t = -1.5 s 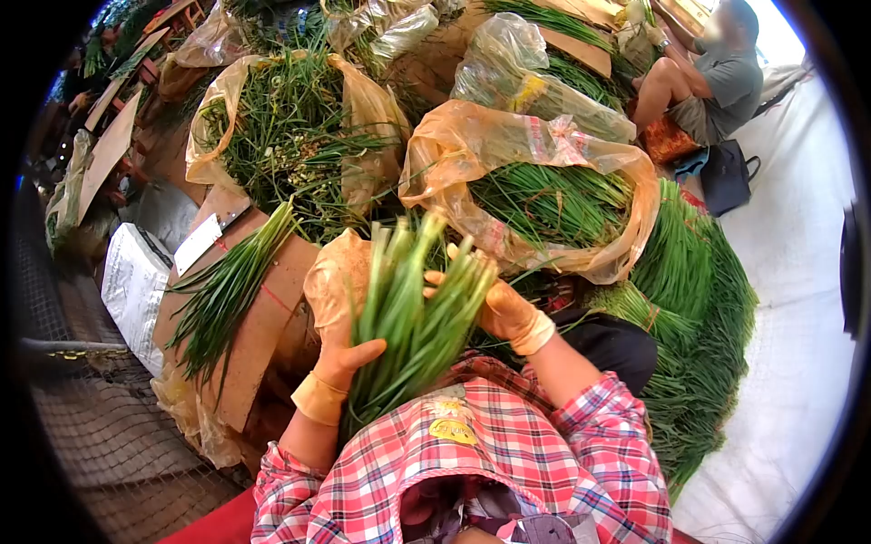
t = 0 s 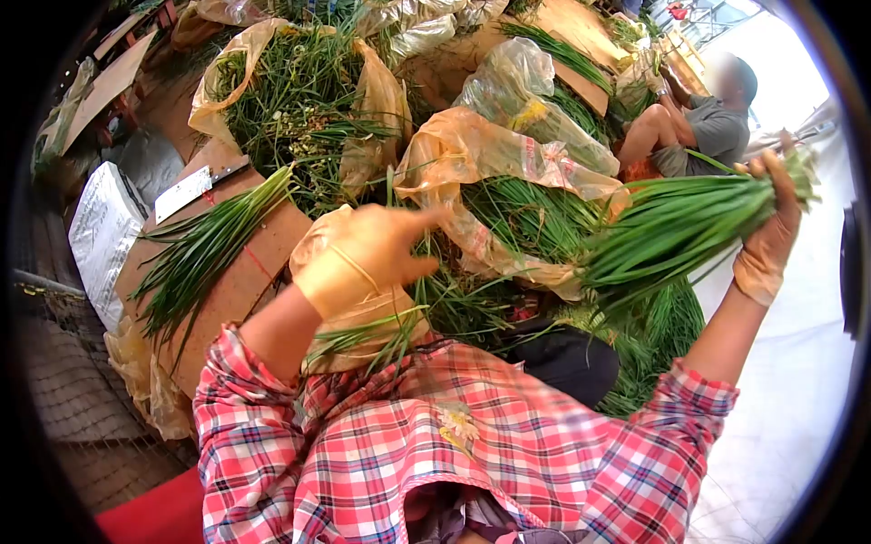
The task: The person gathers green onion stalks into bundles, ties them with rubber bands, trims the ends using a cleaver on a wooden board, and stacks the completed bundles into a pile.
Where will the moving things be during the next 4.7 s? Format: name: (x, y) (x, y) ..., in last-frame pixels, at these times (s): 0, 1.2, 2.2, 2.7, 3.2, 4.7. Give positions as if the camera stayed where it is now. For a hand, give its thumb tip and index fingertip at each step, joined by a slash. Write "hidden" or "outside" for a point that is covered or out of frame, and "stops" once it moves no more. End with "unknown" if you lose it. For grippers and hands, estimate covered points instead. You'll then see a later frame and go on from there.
bunch of green onions: (694, 224) (222, 238) (216, 235) (211, 239) (211, 241) (236, 234)
left hand: (428, 260)/(446, 209) (247, 264)/(228, 218) (236, 200)/(226, 189) (234, 203)/(227, 199) (233, 206)/(228, 200) (150, 153)/(148, 132)
right hand: (771, 159)/(768, 129) (296, 168)/(312, 165) (266, 172)/(269, 172) (264, 178)/(267, 173) (263, 175)/(265, 172) (462, 323)/(457, 321)

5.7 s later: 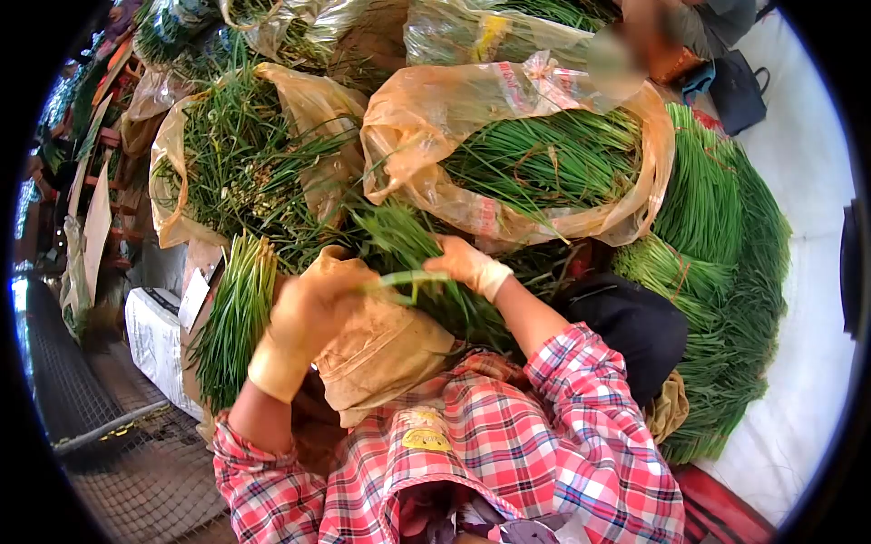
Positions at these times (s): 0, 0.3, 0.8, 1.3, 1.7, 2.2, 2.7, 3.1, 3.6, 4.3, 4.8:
bunch of green onions: hidden hidden (541, 170) (541, 170) (541, 170) (533, 166) (545, 162) (540, 177) (528, 194) (462, 174) (476, 211)
left hand: (349, 298)/(367, 276) (373, 225)/(399, 208) (436, 259)/(423, 237) (500, 197)/(497, 187) (500, 182)/(497, 166) (512, 111)/(507, 84) (549, 188)/(552, 189) (557, 188)/(567, 189) (535, 199)/(541, 204) (477, 222)/(493, 224) (498, 281)/(471, 244)
right hand: (425, 268)/(416, 250) (459, 247)/(457, 223) (464, 276)/(463, 269) (498, 337)/(501, 323) (596, 206)/(607, 153) (598, 194)/(599, 149) (601, 190)/(595, 184) (578, 227)/(583, 193) (569, 198)/(579, 206) (490, 264)/(520, 236) (514, 223)/(482, 227)

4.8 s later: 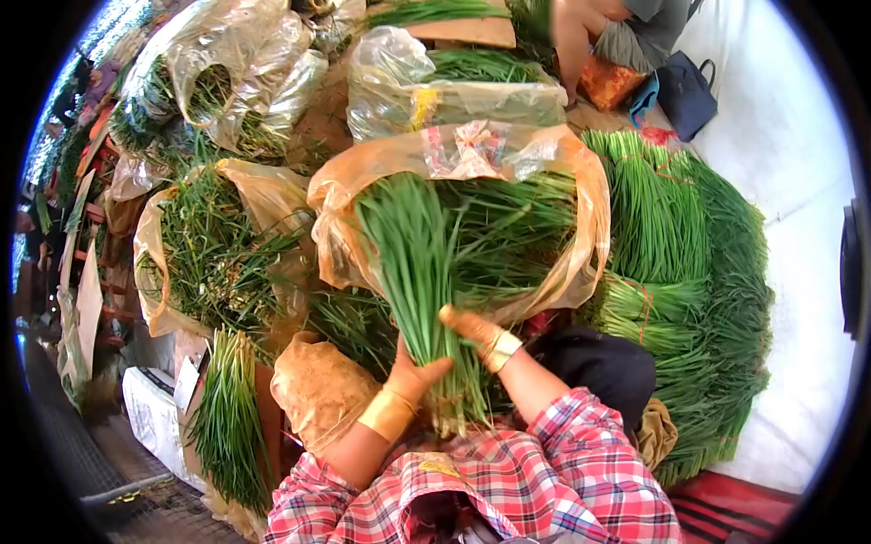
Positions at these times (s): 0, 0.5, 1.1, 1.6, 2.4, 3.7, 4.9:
bunch of green onions: (422, 292) (423, 299) (565, 266) (621, 276) (366, 236) (330, 417) (363, 372)
left hand: (444, 359)/(418, 326) (465, 384)/(423, 342) (466, 282)/(451, 232) (465, 247)/(465, 242) (435, 388)/(451, 311) (332, 497)/(377, 455) (406, 512)/(355, 439)
right hand: (444, 309)/(424, 311) (438, 355)/(422, 331) (596, 307)/(540, 288) (607, 322)/(579, 302) (457, 393)/(443, 303) outside (393, 410)/(367, 389)

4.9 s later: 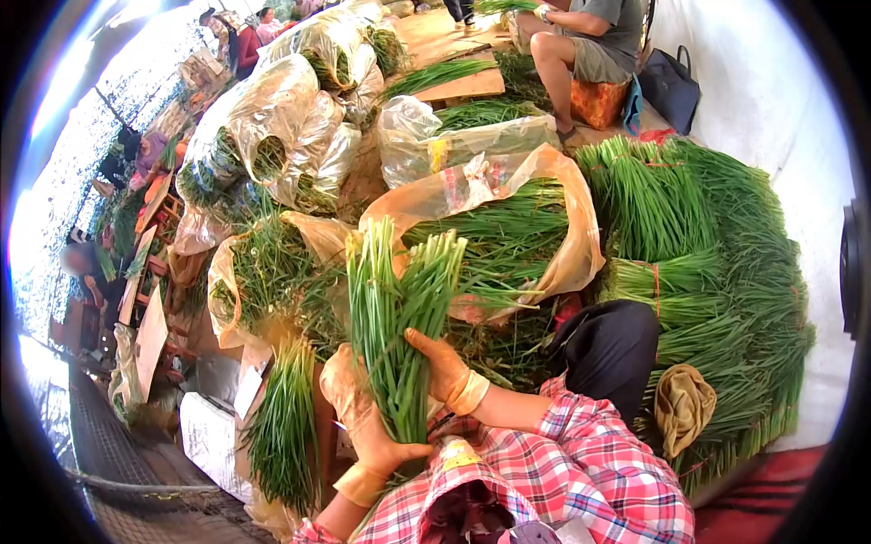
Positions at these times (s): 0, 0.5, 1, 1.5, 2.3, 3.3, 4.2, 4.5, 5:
bunch of green onions: (399, 340) (394, 343) (366, 377) (371, 384) (372, 382) (371, 379) (384, 379) stops
handful of loose onion leaves: hidden hidden hidden hidden hidden (432, 315) (478, 258) (410, 288) (407, 292)
left hand: (425, 448)/(388, 386) (391, 430)/(369, 393) (352, 451)/(339, 427) (359, 451)/(339, 424) stops
right hand: (410, 333)/(395, 325) (493, 261)/(446, 267) (457, 275)/(464, 270) (413, 344)/(406, 320) (390, 369)/(389, 351) (404, 317)/(409, 322) (463, 250)/(463, 252) (396, 306)/(402, 296) (404, 321)/(403, 317)

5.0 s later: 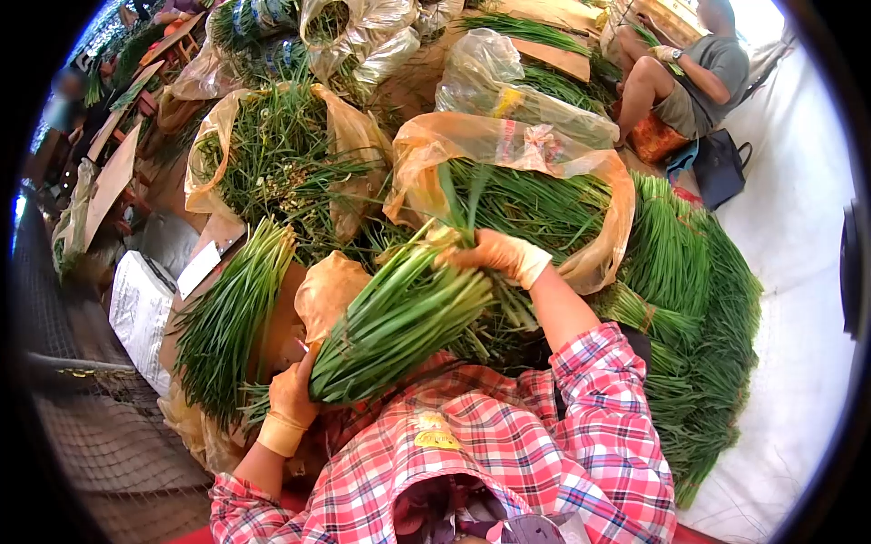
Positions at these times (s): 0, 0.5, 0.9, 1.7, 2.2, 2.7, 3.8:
bunch of green onions: (392, 324) (378, 321) (361, 339) (351, 352) (364, 362) (366, 354) (367, 342)
handful of loose onion leaves: (463, 228) (481, 224) (510, 217) (505, 238) (436, 277) (462, 253) (419, 255)
left hand: (320, 390)/(313, 343) (290, 373)/(300, 328) (275, 392)/(284, 340) (268, 398)/(284, 349) (279, 387)/(302, 357) (278, 394)/(291, 353) (294, 393)/(295, 348)
right hand: (449, 260)/(440, 253) (471, 248)/(472, 243) (490, 221)/(492, 212) (496, 233)/(496, 227) (434, 296)/(437, 302) (456, 268)/(448, 270) (419, 286)/(412, 277)

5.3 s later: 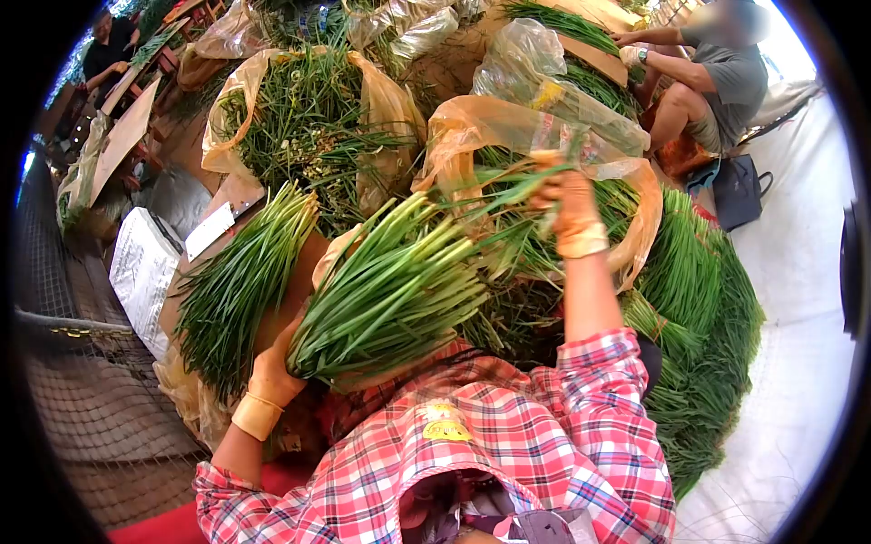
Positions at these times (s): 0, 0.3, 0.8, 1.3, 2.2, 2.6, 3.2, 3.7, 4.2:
bunch of green onions: (381, 296) (383, 287) (378, 286) (370, 281) (377, 288) (378, 287) (386, 291) stops
handful of loose onion leaves: (538, 190) (517, 209) (537, 208) hidden hidden hidden hidden hidden hidden
left hand: (312, 366)/(299, 318) (326, 370)/(309, 329) (331, 377)/(311, 336) (339, 379)/(321, 344) (348, 373)/(324, 332) (347, 370)/(324, 327) (340, 377)/(317, 328) stops
right hand: (555, 155)/(539, 159) (502, 211)/(500, 220) (547, 185)/(541, 190) (496, 298)/(504, 291) (440, 228)/(448, 240) (436, 242)/(463, 215) (497, 319)/(505, 312) (450, 218)/(443, 202) (462, 191)/(464, 191)

